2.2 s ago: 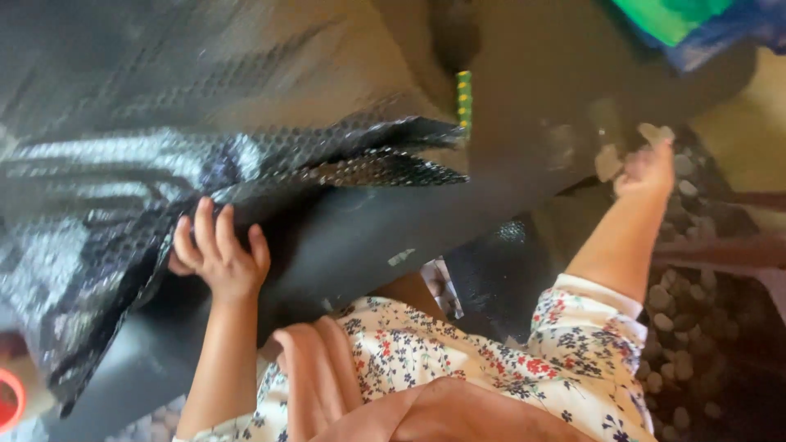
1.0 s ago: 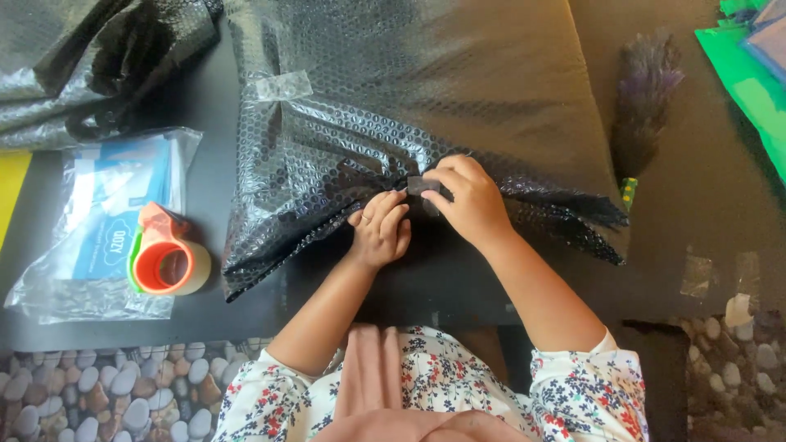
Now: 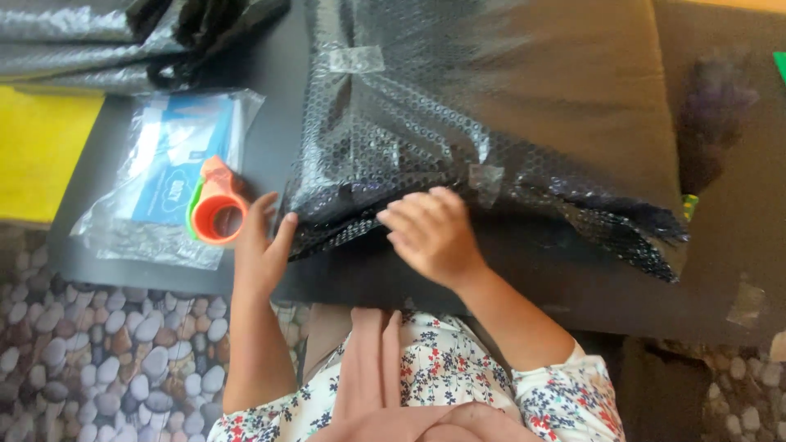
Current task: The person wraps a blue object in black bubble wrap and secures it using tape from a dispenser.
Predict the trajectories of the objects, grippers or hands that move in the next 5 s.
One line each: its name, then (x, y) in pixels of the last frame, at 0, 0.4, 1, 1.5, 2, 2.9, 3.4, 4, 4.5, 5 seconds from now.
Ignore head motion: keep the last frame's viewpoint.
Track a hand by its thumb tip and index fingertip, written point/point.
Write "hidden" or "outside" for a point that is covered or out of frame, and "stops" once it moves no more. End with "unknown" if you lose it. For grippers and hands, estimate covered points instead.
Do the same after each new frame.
black bubble-wrapped package: (485, 98) (479, 97) (490, 112) (485, 114) (500, 111) (486, 106) (484, 117) (488, 111) (462, 102) (460, 103)
piece of clear tape: (779, 346) (779, 346) (779, 346) (779, 346) (779, 346) (779, 346) outside (343, 232) (336, 205) (331, 199)
left hand: (295, 216)/(272, 192) (297, 227)/(290, 217) (323, 268)/(330, 254) (379, 291)/(372, 229) (352, 233)/(337, 217) (315, 199)/(310, 196) (313, 203)/(313, 199) (334, 205)/(328, 204) (338, 205)/(333, 202) (315, 207)/(305, 181)
right hand: (394, 224)/(386, 208) (348, 218)/(333, 206) (382, 276)/(385, 279) (359, 261)/(359, 263) (345, 218)/(348, 220) outside/(783, 385) outside (351, 232)/(358, 229) (345, 216)/(336, 209) (332, 209)/(334, 184)

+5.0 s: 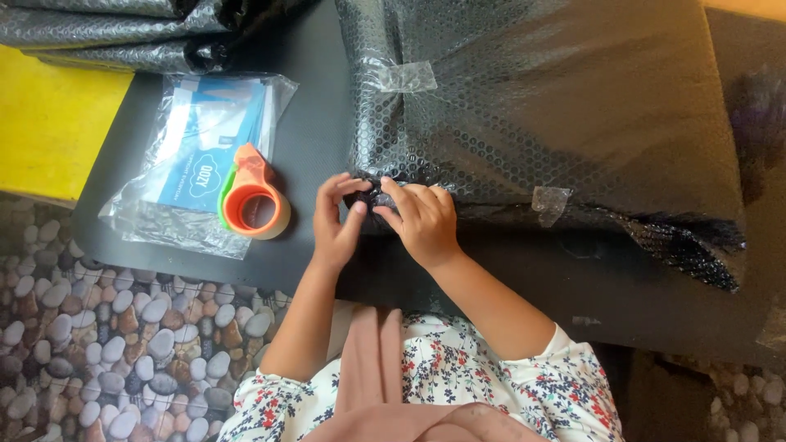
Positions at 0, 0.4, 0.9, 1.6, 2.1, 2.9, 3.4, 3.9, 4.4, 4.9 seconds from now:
black bubble-wrapped package: (540, 104) (549, 105) (555, 106) (552, 101) (563, 86) (531, 167) stops
orange and green tape dispenser: (254, 200) (254, 200) (254, 200) (255, 193) (254, 194) (429, 308) (427, 304) (417, 303) (412, 317) (417, 340)
piece of clear tape: (383, 194) hidden hidden (381, 126) stops
left hand: (359, 201)/(350, 173) (426, 236)/(414, 204) (380, 155)/(381, 114) (298, 224)/(232, 182) (292, 209)/(220, 191) (432, 348)/(399, 272) (436, 344)/(397, 277) (431, 333)/(401, 303) (407, 342)/(398, 347) (420, 380)/(394, 375)
right hand: (377, 204)/(383, 179) (488, 222)/(491, 205) (535, 249)/(537, 238) (593, 226)/(620, 214) (493, 186)/(530, 142) (459, 295)/(467, 261) (455, 277)/(464, 275) (448, 279)/(456, 283) (446, 305)/(464, 299) (497, 316)/(513, 320)

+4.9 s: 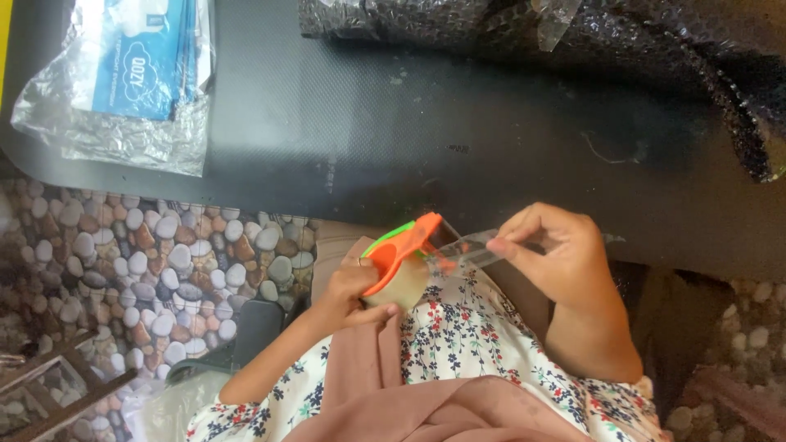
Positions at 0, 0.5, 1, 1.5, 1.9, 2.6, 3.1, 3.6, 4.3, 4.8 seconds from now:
orange and green tape dispenser: (400, 263) (410, 277) (440, 294) (457, 282) (465, 270) (476, 253) (461, 245) (449, 235) (456, 232) (449, 237)
piece of clear tape: (476, 247) (467, 242) (495, 267) (598, 253) (741, 282) (750, 271) (757, 275) stops
piece of clear tape: hidden hidden hidden hidden hidden hidden hidden hidden (508, 236) (510, 209)
left hand: (399, 306)/(374, 300) (397, 326)/(375, 314) (424, 346)/(402, 324) (438, 334)/(420, 314) (443, 316)/(422, 293) (451, 300)/(427, 283) (457, 303)/(434, 286) (446, 294)/(421, 276) (442, 292)/(413, 273) (433, 283)/(412, 278)
right hand: (489, 238)/(508, 243) (464, 229)/(485, 230) (487, 272)/(507, 274) (600, 264)/(608, 258) (751, 275)/(765, 276) (747, 264)/outside (538, 239)/(559, 205) (509, 220)/(512, 222) (520, 240)/(539, 245) (517, 209)/(534, 212)

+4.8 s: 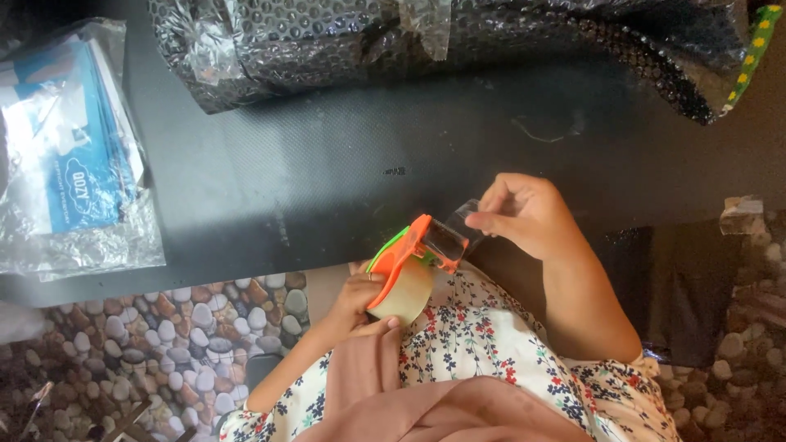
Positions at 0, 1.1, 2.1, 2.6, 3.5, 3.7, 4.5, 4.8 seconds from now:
orange and green tape dispenser: (407, 270) (411, 276) (428, 287) (431, 270) (441, 263) (439, 243) (423, 241) (419, 238)
piece of clear tape: (464, 221) (473, 222) (495, 252) (711, 228) (681, 212) (699, 216) stops
left hand: (403, 319)/(385, 315) (403, 319)/(385, 316) (419, 345)/(395, 324) (419, 316)/(398, 305) (431, 309)/(398, 300) (433, 302)/(411, 291) (428, 299)/(414, 280) (419, 292)/(408, 285)
right hand: (469, 222)/(487, 219) (473, 216)/(495, 221) (492, 263)/(505, 255) (713, 233)/(775, 206) (679, 207)/(737, 189) (702, 193)/(735, 186) (459, 217)/(460, 221) (452, 229)/(464, 231)

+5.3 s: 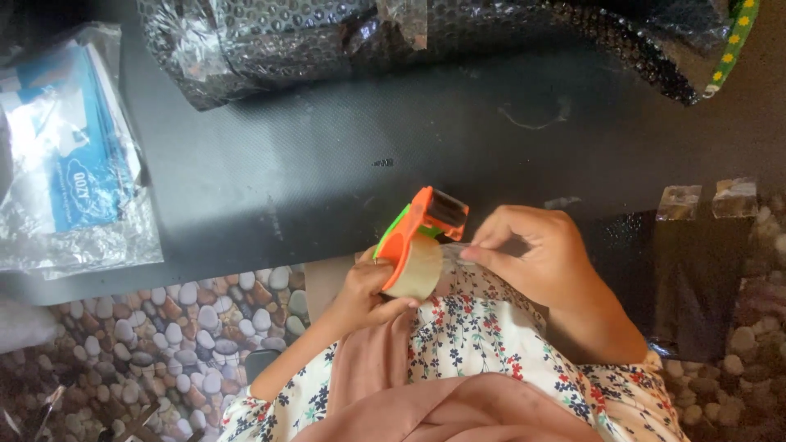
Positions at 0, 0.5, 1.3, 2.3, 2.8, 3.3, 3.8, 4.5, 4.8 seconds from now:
orange and green tape dispenser: (415, 246) (416, 254) (416, 274) (427, 264) (428, 260) (428, 250) (413, 250) (412, 255) (417, 263)
piece of clear tape: (456, 253) (481, 196) (458, 224) (618, 210) (626, 204) stops
piece of clear tape: hidden hidden hidden hidden hidden hidden hidden (450, 257) (493, 263)
left hand: (418, 302)/(397, 292) (408, 311)/(388, 297) (410, 321)/(385, 310) (410, 321)/(386, 304) (413, 311)/(384, 300) (416, 308)/(385, 293) (413, 308)/(395, 295) (412, 307)/(393, 300) (417, 318)/(389, 307)
right hand: (461, 251)/(479, 254) (490, 192)/(508, 191) (452, 220)/(477, 220) (626, 213)/(641, 210) (623, 205)/(648, 179) (601, 189)/(625, 181) (448, 232)/(451, 231) (461, 255)/(472, 254) (501, 263)/(517, 262)

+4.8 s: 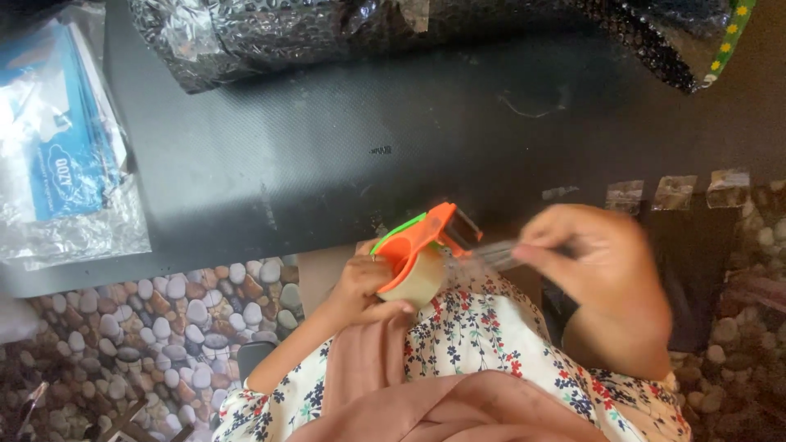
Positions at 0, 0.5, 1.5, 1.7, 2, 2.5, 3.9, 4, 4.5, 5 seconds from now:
black bubble-wrapped package: (405, 25) (405, 25) (405, 25) (405, 25) (405, 25) (405, 25) outside outside outside outside
orange and green tape dispenser: (415, 258) (410, 270) (412, 263) (372, 234) (202, 186) (102, 190) stops
piece of clear tape: (494, 257) (477, 223) (532, 221) (570, 219) (574, 209) (577, 209) hidden hidden hidden hidden
left hand: (415, 313)/(387, 302) (405, 319)/(375, 307) (407, 321)/(380, 307) (368, 293)/(338, 283) (230, 238)/(210, 258) (138, 183)/(124, 219) (374, 100)/(347, 20) (406, 129)/(368, 26) (503, 182)/(512, 176) (497, 180)/(506, 176)
right hand: (501, 257)/(517, 255) (480, 215)/(498, 218) (536, 231)/(544, 218) (574, 224)/(591, 215) (575, 220)/(588, 207) (593, 189)/(625, 180) (559, 218)/(563, 188) (567, 205)/(558, 199) (566, 212)/(591, 174) (570, 181)/(544, 166)

